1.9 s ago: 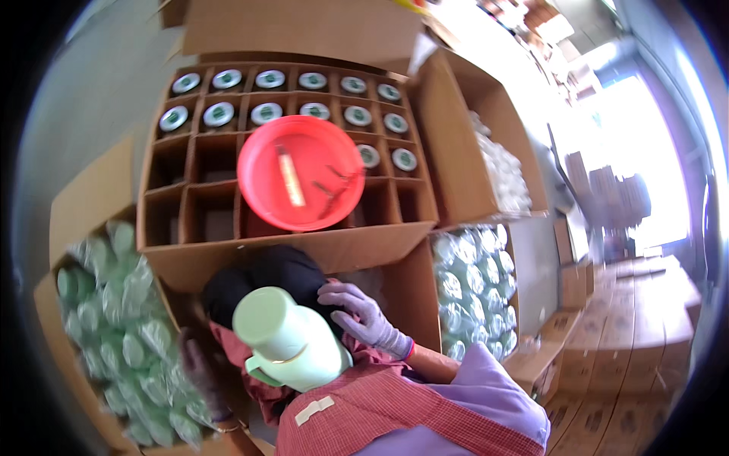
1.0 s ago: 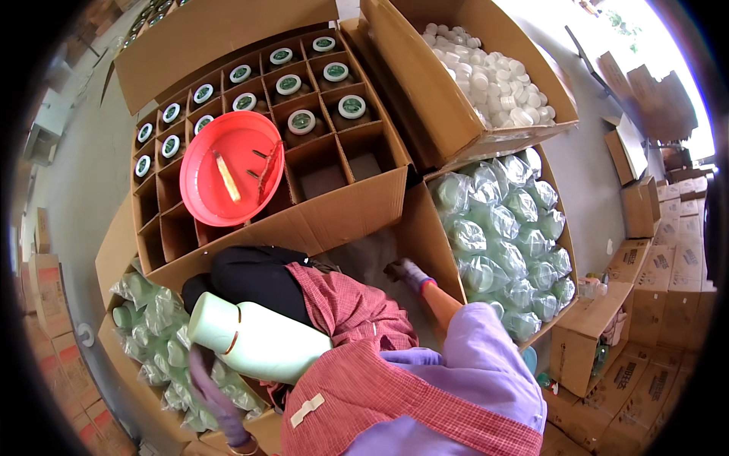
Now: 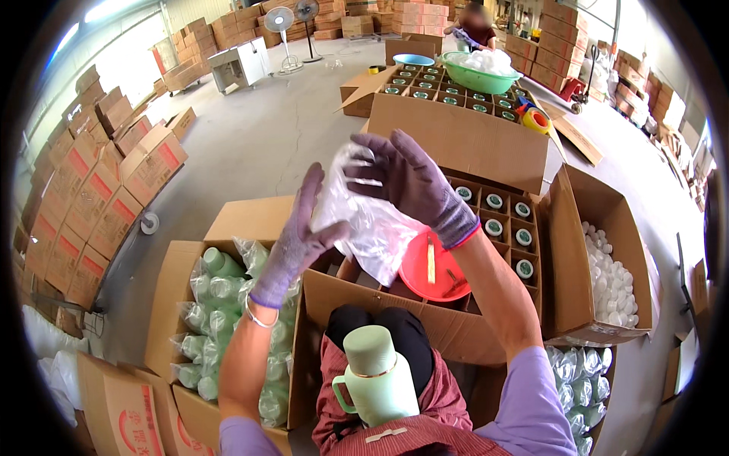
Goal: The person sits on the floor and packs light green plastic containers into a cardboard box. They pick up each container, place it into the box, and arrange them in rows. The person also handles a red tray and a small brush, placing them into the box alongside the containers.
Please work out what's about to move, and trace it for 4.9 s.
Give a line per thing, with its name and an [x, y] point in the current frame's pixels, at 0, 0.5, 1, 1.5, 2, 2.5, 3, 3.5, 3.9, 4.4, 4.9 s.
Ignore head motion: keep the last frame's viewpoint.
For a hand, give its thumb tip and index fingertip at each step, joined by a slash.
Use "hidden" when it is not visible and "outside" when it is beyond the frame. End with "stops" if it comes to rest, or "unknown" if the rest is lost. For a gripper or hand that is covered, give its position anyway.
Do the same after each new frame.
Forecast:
light green thermos jug: [377, 378] [377, 378] [377, 378] [376, 373] [381, 376] [285, 370] [220, 266] [241, 270] [241, 270] [241, 270] hidden
clear plastic bag: [362, 219] [368, 182] [349, 251] [367, 323] [382, 369] [291, 373] [215, 267] [239, 269] [239, 269] [239, 269] hidden
light green thermos jug body: [228, 271] [228, 271] [228, 271] [228, 271] [228, 271] [228, 271] [225, 271] [222, 271] [220, 271] [224, 276] [202, 233]
light green cup lid: [214, 260] [214, 260] [214, 260] [214, 260] [214, 260] [214, 260] [214, 260] [214, 260] [218, 266] [219, 271] [163, 211]
left hand: [346, 224]/[317, 168] [340, 222]/[337, 212] [328, 286]/[328, 287] [332, 374]/[329, 356] [329, 405]/[331, 392] [286, 404]/[291, 391] [239, 273]/[235, 273] [204, 249]/[207, 252] [204, 277]/[202, 280] [214, 285]/[214, 287] [168, 248]/[166, 240]
right hand: [402, 132]/[357, 140] [389, 130]/[401, 112] [389, 243]/[386, 229] [413, 367]/[409, 347] [427, 419]/[426, 415] [327, 356]/[311, 344] [295, 282]/[293, 271] [300, 284]/[296, 273] [301, 286]/[296, 273] [299, 286]/[299, 275] [278, 267]/[280, 237]

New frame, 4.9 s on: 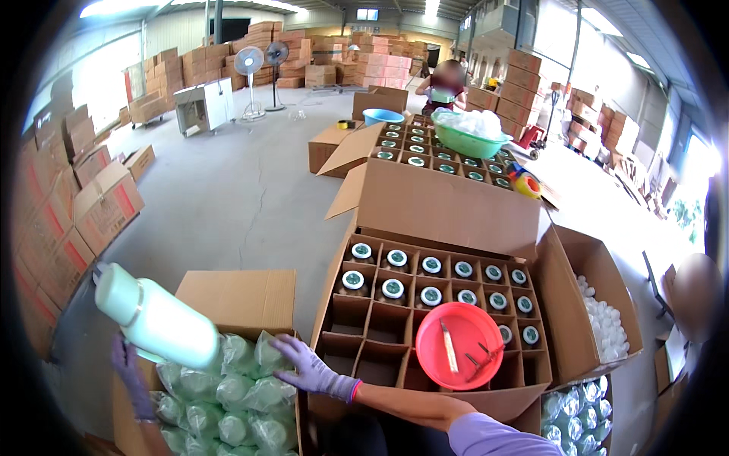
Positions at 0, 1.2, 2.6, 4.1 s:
light green thermos jug body: [171, 328] outside [355, 435] [351, 441]
light green cup lid: [118, 293] [473, 328] [480, 333] [480, 333]
small knife with pale handle: [449, 348] [449, 348] [426, 436] outside
left hand: [129, 343]/[125, 330] [422, 448]/[410, 431] outside/[400, 425] outside
right hand: [276, 375]/[273, 339] [463, 336]/[471, 319] [434, 437]/[426, 425] outside

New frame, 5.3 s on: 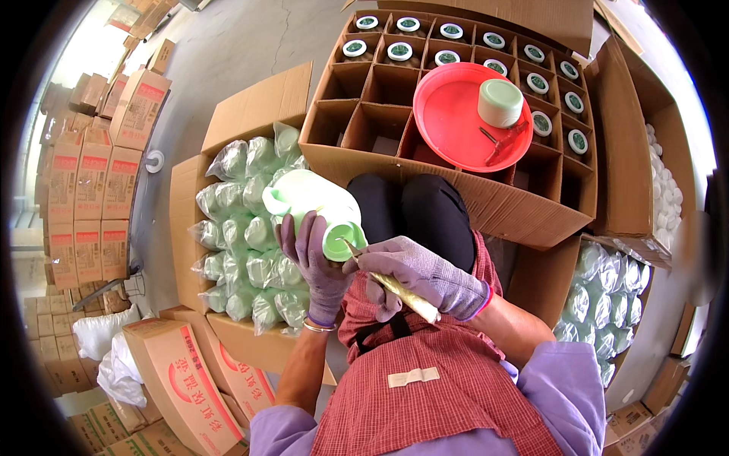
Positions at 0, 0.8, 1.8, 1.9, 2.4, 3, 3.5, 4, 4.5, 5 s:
light green thermos jug body: [316, 209] [316, 206] [398, 215] [385, 258] [409, 284] [406, 282] [409, 274] [409, 274] [409, 274] [372, 291]
small knife with pale handle: [393, 286] [358, 251] [464, 115] stops
round green base cap with black center: hidden hidden [405, 147] [367, 234] [395, 242] [369, 155] [449, 128] [450, 131] [444, 130] [437, 130]
silver glass thermos liner: [576, 142] [576, 142] [576, 142] [576, 142] [576, 142] [576, 142] [576, 142] [578, 135] [409, 131] [319, 266]
left hand: [355, 245]/[321, 221] [358, 234]/[323, 213] [324, 244]/[330, 215] [321, 222]/[351, 199] [355, 223]/[371, 211] [319, 177]/[366, 152] [447, 180]/[454, 129] [466, 156]/[459, 114] [342, 103]/[395, 94] [314, 284]/[310, 245]
right hand: [367, 261]/[359, 283] [362, 271]/[373, 261] [418, 214]/[418, 173] [357, 284]/[357, 268] [412, 282]/[403, 257] [397, 198]/[374, 165] [492, 145]/[487, 153] [575, 136]/[587, 112] [420, 240]/[439, 157] [445, 327]/[444, 288]

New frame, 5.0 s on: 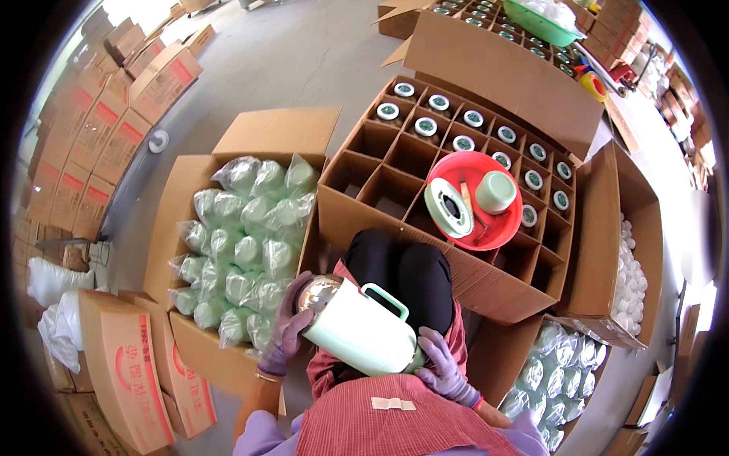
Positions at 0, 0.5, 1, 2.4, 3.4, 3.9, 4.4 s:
light green thermos jug body: [360, 329] [330, 329] [331, 311] [394, 325] [394, 325] [395, 341] [422, 346]
round green base cap with black center: [449, 207] [449, 207] [449, 207] [382, 223] [386, 283] [392, 307] [461, 344]
silver glass thermos liner: [320, 298] [360, 325] [369, 305] [411, 311] [411, 311] hidden hidden
left hand: [309, 312]/[309, 277] [305, 338]/[313, 325] [307, 319]/[318, 308] [333, 221]/[371, 209] [381, 309]/[387, 269] [394, 334]/[396, 294] [396, 310]/[398, 298]
right hand: [416, 373]/[420, 339] [360, 361]/[352, 296] [353, 333]/[369, 271] [399, 247]/[405, 205] [434, 248]/[425, 243] [384, 294]/[372, 274] [461, 349]/[449, 308]

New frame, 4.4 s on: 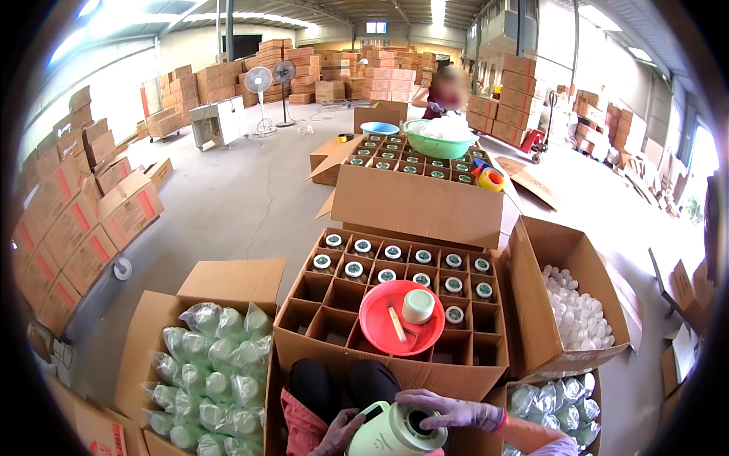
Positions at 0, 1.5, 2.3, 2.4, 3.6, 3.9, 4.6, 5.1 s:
light green thermos jug body: [390, 437] [292, 384] [331, 390] [343, 382] [313, 400] [312, 402] [315, 392] [328, 393]
red-handled pliers: [415, 336] [415, 336] [415, 336] [415, 336] [418, 328] [365, 391] [368, 388] [376, 370]
round green base cap with black center: [419, 423] hidden [367, 370] [379, 367] [330, 386] [335, 389] [339, 383] [361, 382]
left hand: [360, 417]/[361, 409] [284, 369]/[282, 356] [295, 370]/[304, 365] [305, 371]/[310, 364] [281, 380]/[289, 386] [288, 376]/[294, 385] [277, 375]/[282, 371] [284, 384]/[287, 382]
right hand: [419, 426]/[399, 399] [331, 336]/[313, 349] [366, 370]/[350, 338] [369, 357]/[358, 335] [415, 336]/[416, 328] [367, 386]/[358, 382] [368, 386]/[360, 377] [362, 368]/[364, 377]

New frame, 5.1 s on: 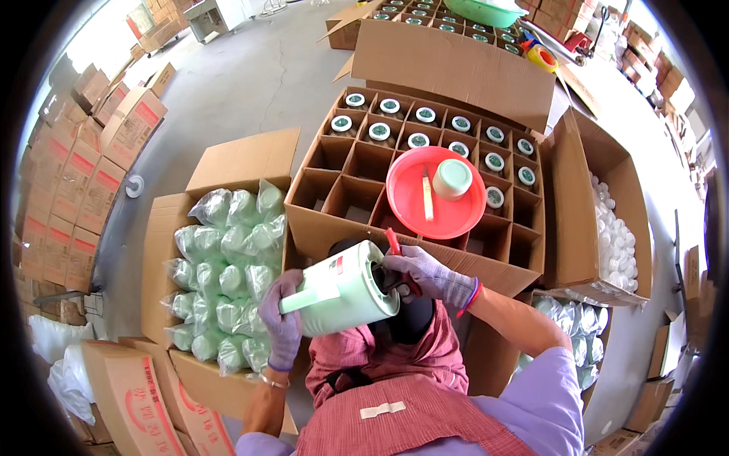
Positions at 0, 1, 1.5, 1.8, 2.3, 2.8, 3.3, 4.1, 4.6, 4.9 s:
light green thermos jug body: [342, 291] [319, 286] [337, 263] [358, 246] [372, 236] [342, 237] [320, 228] [370, 326] [393, 334] [399, 332]
light green cup lid: [452, 179] [452, 179] [452, 179] [452, 179] [452, 179] [452, 179] [422, 158] [383, 260] [366, 287] [382, 290]
red-handled pliers: [399, 262] [450, 213] stops
white plastic stopper: hidden hidden [585, 229] [475, 248] [454, 235] [415, 225] [371, 210] hidden hidden hidden
left hand: [290, 284]/[295, 278] [299, 321]/[302, 308] [305, 299]/[317, 286] [326, 280]/[338, 268] [347, 283]/[356, 265] [328, 284]/[336, 268] [308, 272]/[318, 259] [324, 330]/[333, 311] [327, 285]/[336, 265] [407, 267]/[425, 252]
right hand: [383, 260]/[385, 270] [584, 254]/[586, 253] [576, 234]/[587, 219] [471, 266]/[481, 231] [426, 249]/[465, 195] [396, 243]/[425, 196] [418, 183]/[433, 137] [380, 247]/[377, 235] [443, 327]/[445, 324] [498, 293]/[492, 311]

